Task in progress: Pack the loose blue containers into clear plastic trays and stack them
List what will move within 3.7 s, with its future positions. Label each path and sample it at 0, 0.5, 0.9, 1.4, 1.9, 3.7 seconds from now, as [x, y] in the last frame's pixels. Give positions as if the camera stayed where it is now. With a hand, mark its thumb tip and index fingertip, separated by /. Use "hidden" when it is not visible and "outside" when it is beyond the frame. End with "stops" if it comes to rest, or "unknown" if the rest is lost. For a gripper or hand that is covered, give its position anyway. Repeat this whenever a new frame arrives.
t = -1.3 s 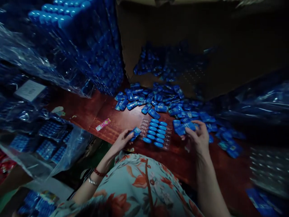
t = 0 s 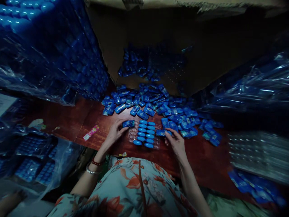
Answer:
small blue container: [129, 124] [130, 122] [132, 123] [134, 121] [135, 122] hidden
small blue container: [163, 133] [164, 128] [161, 128] [160, 129] [166, 126] hidden
left hand: [128, 126]/[129, 120] [129, 126]/[129, 120] [128, 126]/[131, 121] [132, 121]/[135, 119] [131, 123]/[133, 122] [134, 121]/[137, 123]
right hand: [165, 133]/[166, 129] [166, 130]/[167, 129] [164, 130]/[161, 126] [164, 126]/[162, 126] [168, 117]/[167, 113] [160, 128]/[158, 129]

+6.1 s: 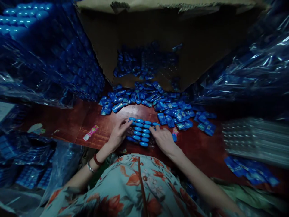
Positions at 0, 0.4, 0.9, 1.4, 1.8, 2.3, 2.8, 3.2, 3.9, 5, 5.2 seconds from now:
clear plastic tray: [140, 133] [140, 131] [139, 131] [139, 130] [136, 129] [140, 125] stops
small blue container: [156, 125] [152, 117] stops
small blue container: [131, 139] [130, 138] [129, 138] [127, 139] [128, 137] [131, 134] [135, 130] stops
small blue container: hidden hidden hidden hidden hidden hidden [111, 107] [113, 123] [130, 118] stops
small blue container: hidden hidden hidden hidden hidden hidden hidden [166, 128] [152, 124] [154, 123] [154, 123]
small blue container: hidden hidden hidden hidden hidden hidden [165, 138] [165, 138] hidden [170, 141] [163, 143]
right hand: [156, 131]/[151, 129] [154, 130]/[151, 125] [153, 129]/[151, 124] [153, 129]/[151, 124] [152, 128]/[150, 123] [155, 125]/[150, 120] [160, 119]/[160, 112] [164, 130]/[165, 125] [157, 127]/[151, 125] [170, 139]/[173, 134] [161, 141]/[165, 138]

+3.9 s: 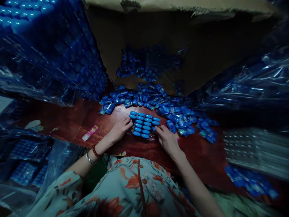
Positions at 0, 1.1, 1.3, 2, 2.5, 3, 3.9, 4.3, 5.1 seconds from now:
small blue container: hidden [172, 147] [164, 148] [156, 134] stops
small blue container: hidden [110, 109] [110, 107] [115, 128] [131, 127] stops
small blue container: hidden [171, 127] [171, 127] [171, 127] [171, 127] [170, 124] [157, 140] [155, 141] [155, 138]
small blue container: hidden hidden hidden [105, 110] [105, 110] [105, 110] [113, 119] [120, 130] [131, 132]
left hand: [128, 123]/[133, 122] [115, 116]/[113, 108] [113, 109]/[108, 105] [114, 131]/[114, 127] [127, 130]/[132, 127] [133, 131]/[138, 129] [115, 120]/[113, 115] [119, 129]/[119, 127] [129, 135]/[134, 134]
right hand: [159, 132]/[153, 128] [172, 144]/[174, 139] [162, 146]/[166, 143] [159, 138]/[155, 132] [158, 136]/[152, 133] [168, 130]/[168, 123] [161, 144]/[158, 140] [159, 145]/[155, 143] [157, 141]/[154, 139]

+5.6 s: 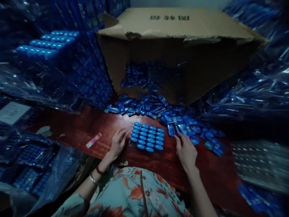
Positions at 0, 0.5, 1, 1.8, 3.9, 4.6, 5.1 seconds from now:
clear plastic tray: [146, 138] [146, 138] [146, 138] [146, 138] [147, 128] [69, 72] [32, 14]
small blue container: [114, 110] [117, 114] [121, 139] [128, 147] hidden hidden hidden
small blue container: [171, 130] [171, 145] [165, 160] [169, 160] hidden hidden hidden
left hand: [126, 132]/[129, 128] [121, 115]/[116, 111] [119, 138]/[120, 133] [126, 149]/[128, 145] [144, 133]/[142, 120] [39, 104]/outside [20, 59]/outside
right hand: [174, 137]/[176, 132] [171, 147]/[173, 144] [169, 163]/[166, 156] [171, 162]/[170, 157] unknown

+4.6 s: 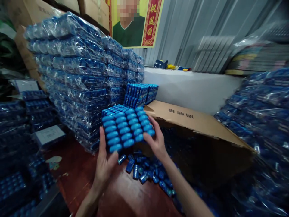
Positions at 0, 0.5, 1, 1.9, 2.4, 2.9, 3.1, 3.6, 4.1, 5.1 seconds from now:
clear plastic tray: [128, 131] [122, 103] [122, 103] [122, 103] [122, 103] [122, 103] hidden hidden hidden hidden
clear plastic tray: hidden hidden hidden [165, 203] outside outside outside outside outside outside
small blue container: hidden hidden hidden hidden hidden [160, 184] [163, 189] [149, 201] [152, 204] hidden
small blue container: hidden hidden hidden hidden [180, 213] outside outside outside outside hidden
left hand: [114, 148]/[102, 129] [111, 119]/[98, 111] [124, 149]/[126, 145] [139, 166]/[141, 159] [156, 191]/[165, 187] [160, 192]/[163, 188] [163, 193]/[165, 188] [148, 202]/[148, 198] [151, 207]/[152, 204] outside
right hand: [145, 134]/[149, 117] [138, 112]/[136, 107] [177, 154]/[176, 148] outside outside/[179, 213] outside/[183, 216] outside outside outside outside

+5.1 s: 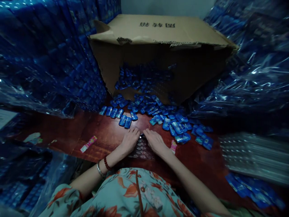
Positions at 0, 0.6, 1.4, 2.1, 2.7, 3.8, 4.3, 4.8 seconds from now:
small blue container: [128, 123] [128, 125] [131, 143] [137, 140] [135, 138] stops
small blue container: [154, 121] [153, 122] [151, 141] [143, 140] stops
small blue container: [123, 121] [123, 121] [123, 121] [123, 121] [122, 120] [135, 146] [136, 143] [137, 141]
small blue container: hidden hidden [166, 124] [166, 124] [167, 126] [143, 146] [141, 144] [143, 142]
left hand: [135, 136]/[139, 135] [132, 131]/[134, 120] [129, 144]/[130, 141] [136, 146]/[141, 142] [124, 120]/[122, 115] [132, 150]/[137, 146] [131, 147]/[137, 143] [134, 146]/[139, 141]
right hand: [148, 135]/[142, 133] [154, 126]/[152, 121] [155, 144]/[154, 140] [144, 145]/[140, 142] [168, 127]/[168, 125] [150, 151]/[144, 149] [143, 148]/[140, 148] [143, 146]/[139, 142]

